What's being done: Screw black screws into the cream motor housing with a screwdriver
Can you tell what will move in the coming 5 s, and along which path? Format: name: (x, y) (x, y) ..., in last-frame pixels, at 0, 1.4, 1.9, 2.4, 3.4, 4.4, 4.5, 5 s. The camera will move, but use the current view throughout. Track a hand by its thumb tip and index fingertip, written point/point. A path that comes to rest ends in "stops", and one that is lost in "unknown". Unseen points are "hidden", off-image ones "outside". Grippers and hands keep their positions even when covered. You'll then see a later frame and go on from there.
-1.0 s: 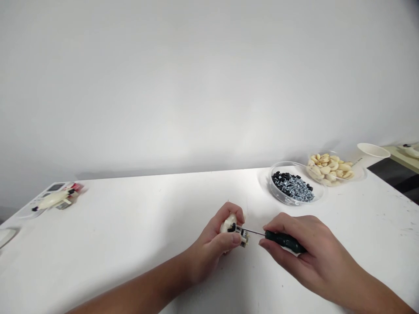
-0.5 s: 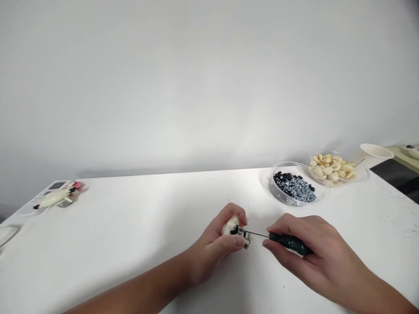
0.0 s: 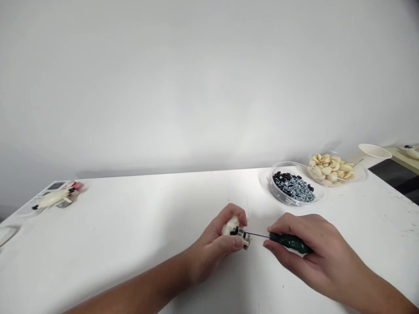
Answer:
right hand: (269, 244)/(273, 244) (268, 243)/(275, 245) (268, 243)/(273, 244) (268, 243)/(273, 244) (261, 240)/(272, 248) (261, 243)/(276, 252) (260, 240)/(274, 251) (262, 245)/(276, 251)

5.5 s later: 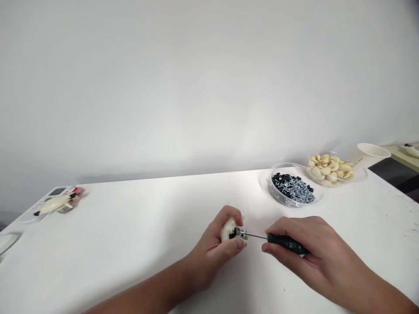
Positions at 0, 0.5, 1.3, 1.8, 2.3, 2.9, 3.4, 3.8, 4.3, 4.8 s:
left hand: (244, 242)/(239, 231) (245, 244)/(240, 233) (245, 244)/(241, 232) (243, 243)/(241, 232) (244, 246)/(242, 234) (246, 247)/(242, 237) (245, 244)/(240, 232) (246, 241)/(242, 231) (244, 243)/(240, 234) (247, 251)/(242, 238)
right hand: (267, 247)/(270, 245) (265, 239)/(279, 255) (270, 241)/(273, 245) (271, 238)/(272, 246) (265, 245)/(275, 246) (259, 245)/(278, 253) (262, 255)/(275, 250) (272, 239)/(267, 230) (259, 242)/(271, 250) (258, 246)/(276, 254)

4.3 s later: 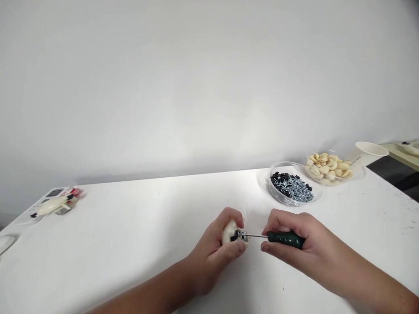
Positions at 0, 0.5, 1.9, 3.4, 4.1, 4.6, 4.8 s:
cream motor housing: (232, 234) (233, 239) (235, 242) (234, 243) (232, 231) (234, 234) (234, 237)
green-handled screwdriver: (275, 237) (273, 242) (275, 253) (273, 250) (275, 243) (275, 247) (277, 249)
left hand: (244, 243)/(240, 233) (247, 251)/(242, 238) (245, 262)/(245, 241) (247, 258)/(244, 239) (242, 241)/(242, 228) (241, 244)/(243, 233) (243, 247)/(243, 236)
right hand: (259, 242)/(271, 249) (259, 245)/(276, 254) (273, 253)/(261, 247) (260, 246)/(274, 261) (270, 244)/(263, 234) (269, 248)/(262, 239) (268, 252)/(261, 241)

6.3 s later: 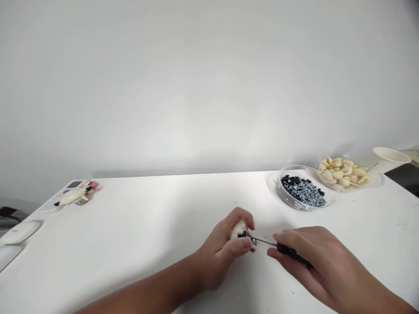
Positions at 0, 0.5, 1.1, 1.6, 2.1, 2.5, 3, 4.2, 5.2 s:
cream motor housing: (242, 233) (240, 234) (241, 246) (241, 245) (241, 245) (240, 243) (243, 237) (246, 241) (243, 242)
green-handled screwdriver: (283, 249) (277, 248) (286, 250) (290, 254) (288, 252) (287, 251) (285, 251) (291, 252) (277, 246)
left hand: (252, 242)/(252, 234) (253, 246)/(251, 235) (261, 278)/(255, 241) (258, 275)/(254, 239) (255, 274)/(253, 239) (255, 271)/(253, 240) (250, 253)/(252, 236) (258, 251)/(257, 240) (262, 273)/(252, 232)
right hand: (277, 252)/(276, 253) (267, 240)/(288, 258) (280, 253)/(282, 249) (281, 256)/(283, 251) (277, 255)/(279, 248) (278, 261)/(275, 246) (279, 254)/(271, 252) (269, 248)/(272, 271) (272, 236)/(274, 258)

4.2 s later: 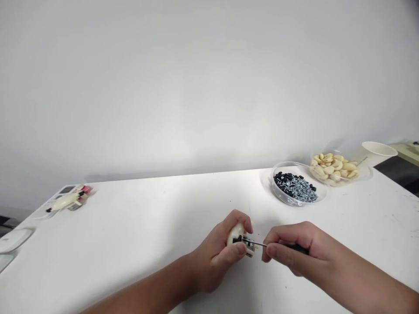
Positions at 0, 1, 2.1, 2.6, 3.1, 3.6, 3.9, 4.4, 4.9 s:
cream motor housing: (239, 238) (236, 239) (242, 228) (244, 229) (242, 224) (250, 213) (250, 211) (250, 214) (253, 215)
green-handled screwdriver: (279, 247) (265, 242) stops
left hand: (250, 247)/(250, 237) (254, 269)/(244, 230) (258, 250)/(238, 202) (260, 244)/(254, 223) (254, 242)/(241, 209) (240, 219)/(243, 209) (229, 213)/(230, 229) (227, 211)/(231, 223) (231, 210)/(231, 225)
right hand: (261, 244)/(264, 267) (264, 233)/(267, 254) (265, 226)/(256, 220) (262, 217)/(265, 232) (265, 216)/(266, 235) (268, 203)/(268, 218) (271, 203)/(267, 212) (271, 206)/(271, 218) (272, 207)/(277, 224)

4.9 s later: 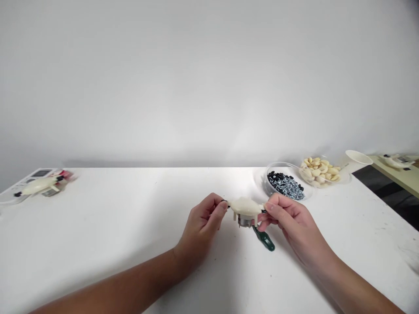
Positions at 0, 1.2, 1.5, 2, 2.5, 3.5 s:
cream motor housing: (245, 209) (233, 218) (236, 220) (231, 223) (231, 218) (225, 209)
left hand: (225, 203)/(223, 218) (242, 229)/(248, 221) (237, 218)/(245, 241) (249, 241)/(249, 222) (246, 233)/(247, 218) (239, 225)/(229, 208)
right hand: (264, 202)/(267, 218) (256, 208)/(254, 228) (257, 213)/(258, 232) (256, 219)/(252, 230) (255, 212)/(256, 228) (249, 225)/(239, 213)

